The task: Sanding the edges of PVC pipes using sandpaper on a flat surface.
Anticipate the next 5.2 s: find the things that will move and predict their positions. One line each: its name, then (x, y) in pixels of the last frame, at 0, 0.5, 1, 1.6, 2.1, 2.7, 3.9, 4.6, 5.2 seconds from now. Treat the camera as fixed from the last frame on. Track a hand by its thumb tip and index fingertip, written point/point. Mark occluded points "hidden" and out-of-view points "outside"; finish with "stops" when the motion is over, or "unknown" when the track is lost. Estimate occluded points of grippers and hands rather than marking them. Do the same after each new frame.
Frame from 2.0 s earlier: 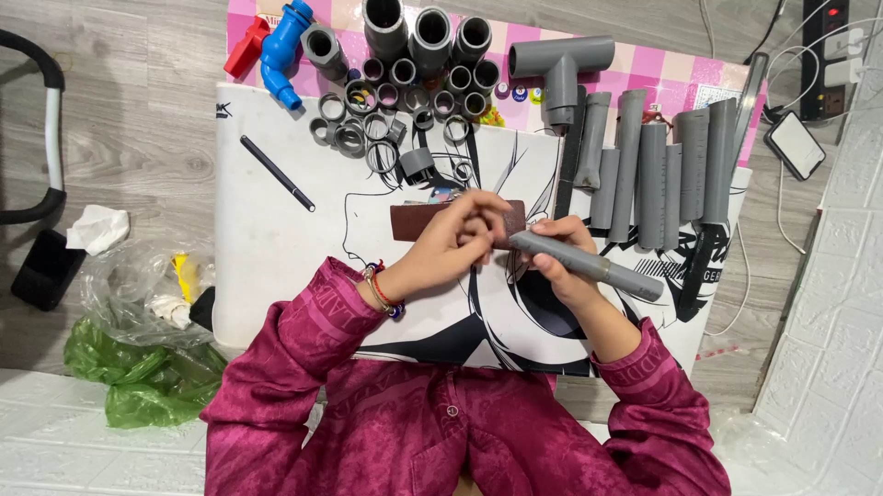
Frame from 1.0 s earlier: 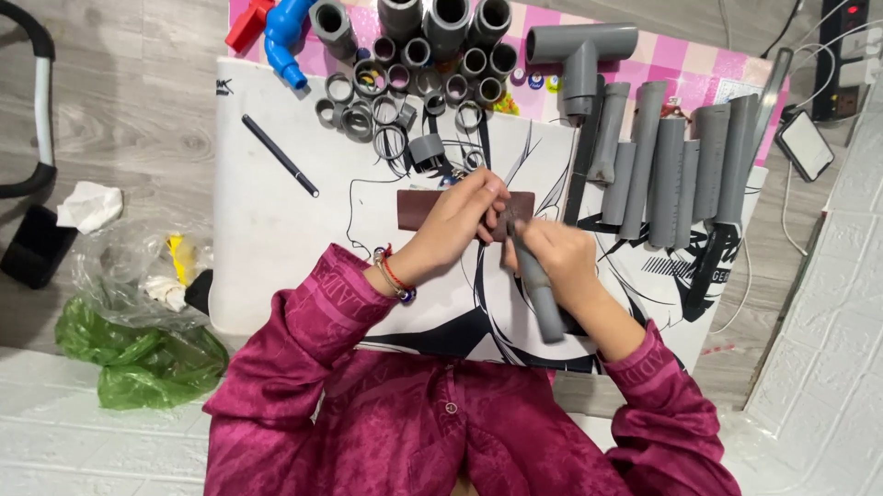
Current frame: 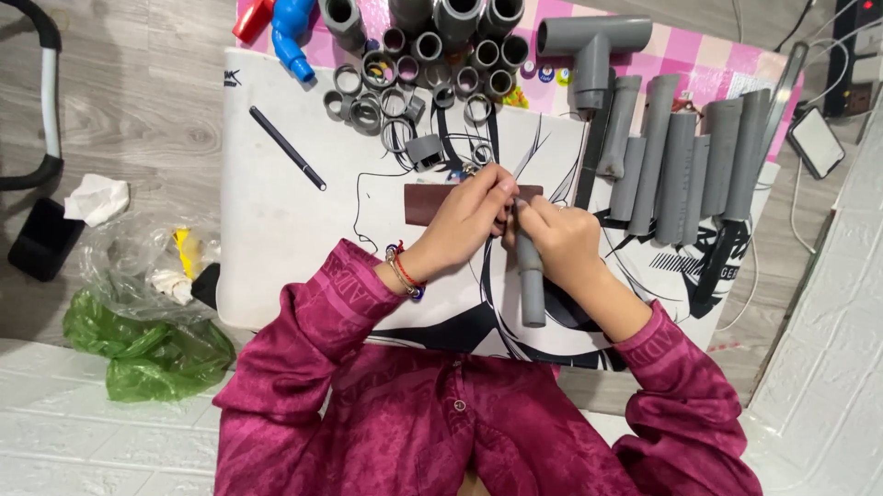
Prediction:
gray PVC pipe with tapered end: (530, 265) (562, 289) (629, 241) (612, 256) (607, 259) (594, 279) (604, 267) (606, 265) (611, 263)
left hand: (506, 179)/(515, 194) (506, 183)/(515, 197) (526, 226)/(516, 239) (516, 237)/(544, 228) (521, 242)/(538, 232) (529, 243)/(530, 233) (533, 246)/(533, 238) (521, 225)/(529, 245) (537, 253)/(546, 237)
right hand: (513, 213)/(520, 207) (527, 249)/(538, 246) (590, 230)/(577, 221) (568, 239)/(567, 215) (557, 242)/(562, 220) (537, 250)/(553, 229) (562, 255)/(561, 227) (567, 254)/(563, 225) (576, 250)/(568, 222)

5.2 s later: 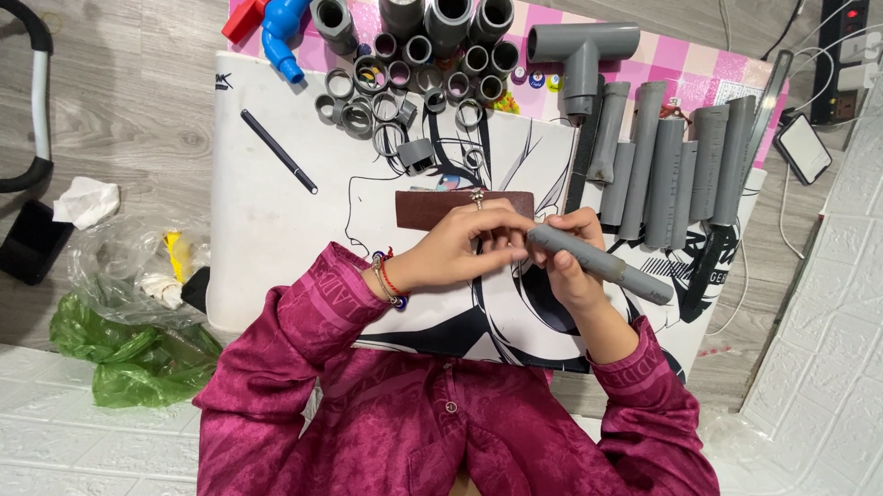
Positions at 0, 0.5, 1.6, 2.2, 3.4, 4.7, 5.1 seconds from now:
gray PVC pipe with tapered end: (599, 263) (586, 277) (588, 272) (602, 270) (602, 268) (597, 274) (602, 277)
left hand: (525, 253)/(534, 238) (520, 243)/(519, 232) (517, 240)/(512, 233) (511, 219)/(493, 159) (527, 265)/(541, 230) (515, 235)/(532, 231) (522, 278)/(548, 211)
right hand: (564, 251)/(557, 224) (539, 254)/(549, 229) (550, 254)/(550, 228) (566, 259)/(549, 234) (546, 265)/(554, 247) (545, 263)/(558, 242) (561, 246)/(583, 230)

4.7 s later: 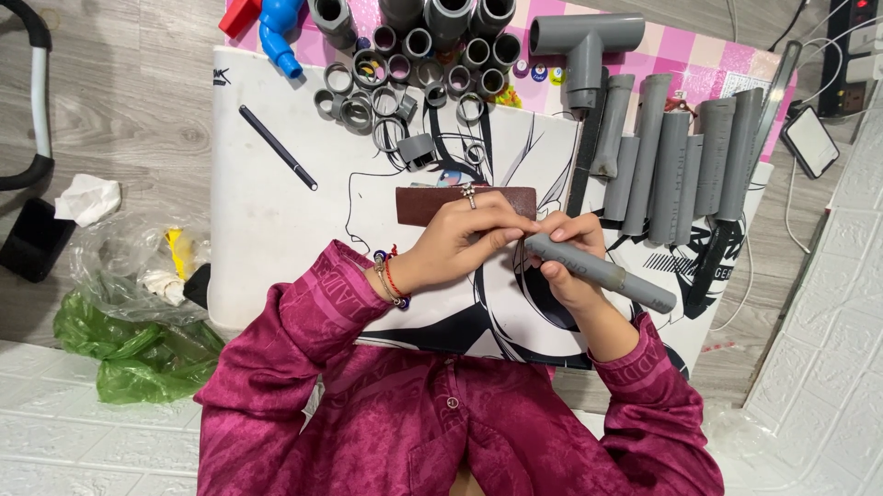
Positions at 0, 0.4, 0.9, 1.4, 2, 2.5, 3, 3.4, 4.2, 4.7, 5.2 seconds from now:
gray PVC pipe with tapered end: (600, 271) (605, 274) (609, 271) (613, 269) (614, 269) (614, 268) (617, 265) (606, 251) (582, 289) (552, 277) (558, 269)
left hand: (516, 232)/(533, 228) (523, 276)/(550, 207) (520, 278)/(550, 206) (515, 266)/(544, 213) (517, 265)/(546, 214) (518, 268)/(546, 217) (527, 261)/(545, 219) (530, 265)/(529, 248) (514, 246)/(513, 220) (501, 241)/(505, 204) (500, 237)/(499, 203)
right hand: (547, 260)/(560, 238) (564, 243)/(586, 227) (562, 242)/(582, 223) (569, 241)/(586, 223) (569, 241)/(586, 223) (573, 244)/(582, 225) (569, 254)/(569, 234) (558, 271)/(553, 230) (515, 269)/(531, 253) (508, 233)/(521, 231) (503, 233)/(517, 222)

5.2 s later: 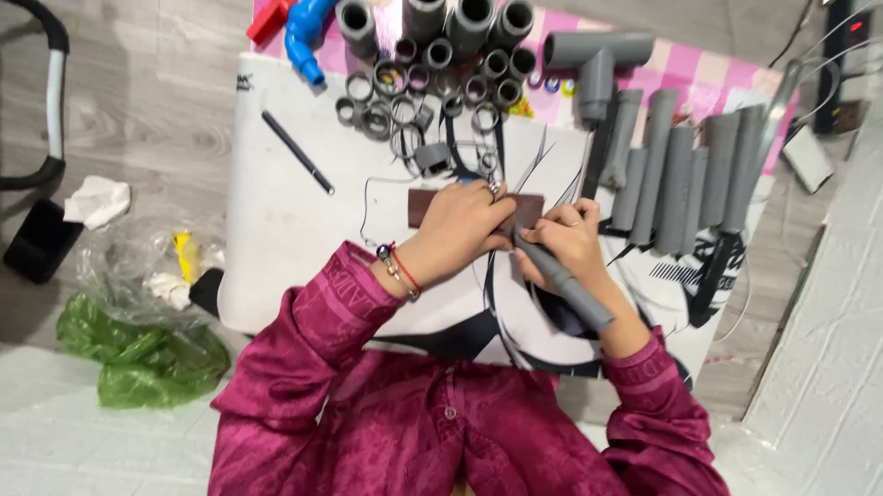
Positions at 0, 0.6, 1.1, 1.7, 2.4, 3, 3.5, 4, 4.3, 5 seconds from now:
gray PVC pipe with tapered end: (563, 281) (553, 288) (544, 278) (536, 275) (557, 290) (574, 262) (605, 235) (577, 255) (583, 256) (564, 246)
left hand: (505, 249)/(505, 216) (500, 248)/(504, 203) (499, 247)/(505, 204) (499, 243)/(503, 206) (505, 249)/(503, 210) (504, 249)/(503, 207) (509, 243)/(516, 197) (509, 247)/(509, 201) (506, 248)/(509, 200) (501, 246)/(502, 198)
right hand: (510, 245)/(523, 234) (504, 246)/(516, 241) (501, 234)/(515, 225) (499, 228)/(514, 226) (506, 252)/(521, 247) (521, 238)/(532, 219) (606, 256)/(568, 220) (565, 265)/(558, 241) (572, 260)/(566, 241) (552, 254)/(551, 230)

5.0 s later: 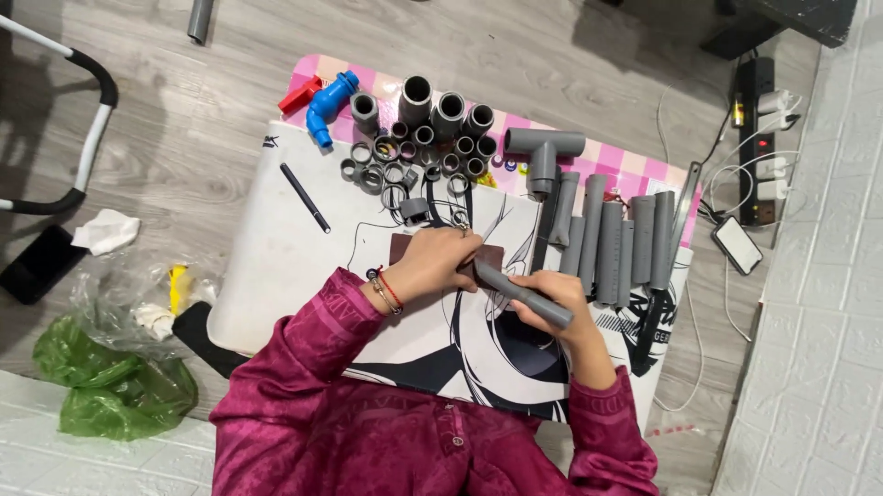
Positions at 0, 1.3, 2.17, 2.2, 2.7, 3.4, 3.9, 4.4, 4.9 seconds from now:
gray PVC pipe with tapered end: (523, 293) (539, 295) (537, 300) (547, 302) (517, 315) (519, 316) stops
left hand: (472, 292)/(474, 250) (475, 290)/(475, 251) (477, 289)/(468, 256) (477, 289)/(468, 256) (505, 298)/(518, 261) (504, 304)/(506, 277) (479, 237)/(481, 255) (483, 258)/(516, 234) (503, 294)/(515, 272)
right hand: (513, 299)/(513, 279) (529, 303)/(527, 281) (530, 307)/(527, 284) (535, 310)/(532, 285) (504, 322)/(496, 326) (509, 327)/(499, 325) (516, 323)/(512, 325) (513, 325)/(511, 321) (511, 330)/(505, 325)

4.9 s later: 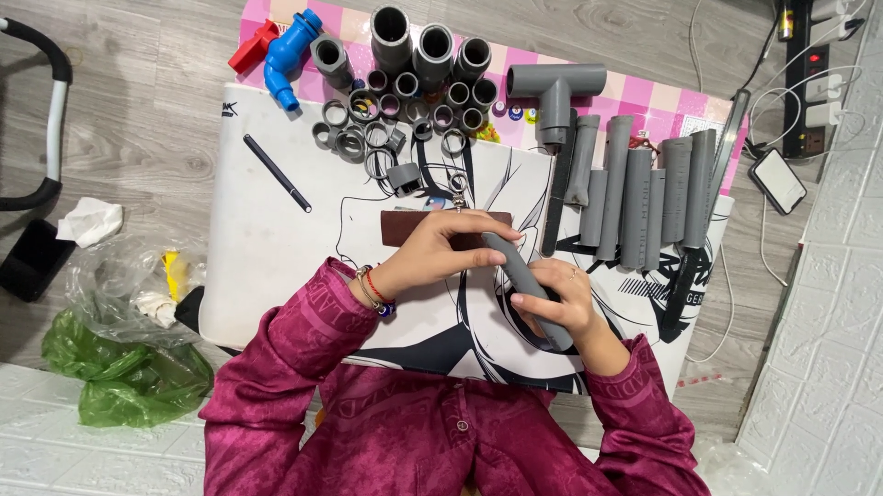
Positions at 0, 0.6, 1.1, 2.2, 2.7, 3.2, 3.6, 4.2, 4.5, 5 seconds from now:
left hand: (502, 264)/(513, 239) (501, 261)/(490, 234) (476, 212)/(481, 230) (493, 240)/(484, 257) (493, 245)/(498, 252) (497, 257)/(504, 235) (493, 244)/(481, 223) (488, 234)/(492, 215) (484, 230)/(495, 208) (490, 238)/(491, 218)
right hand: (515, 302)/(508, 297) (514, 299)/(508, 297) (519, 298)/(514, 294) (517, 313)/(515, 298) (522, 307)/(522, 297) (515, 305)/(511, 307) (514, 297)/(513, 293) (515, 298)/(523, 283) stops

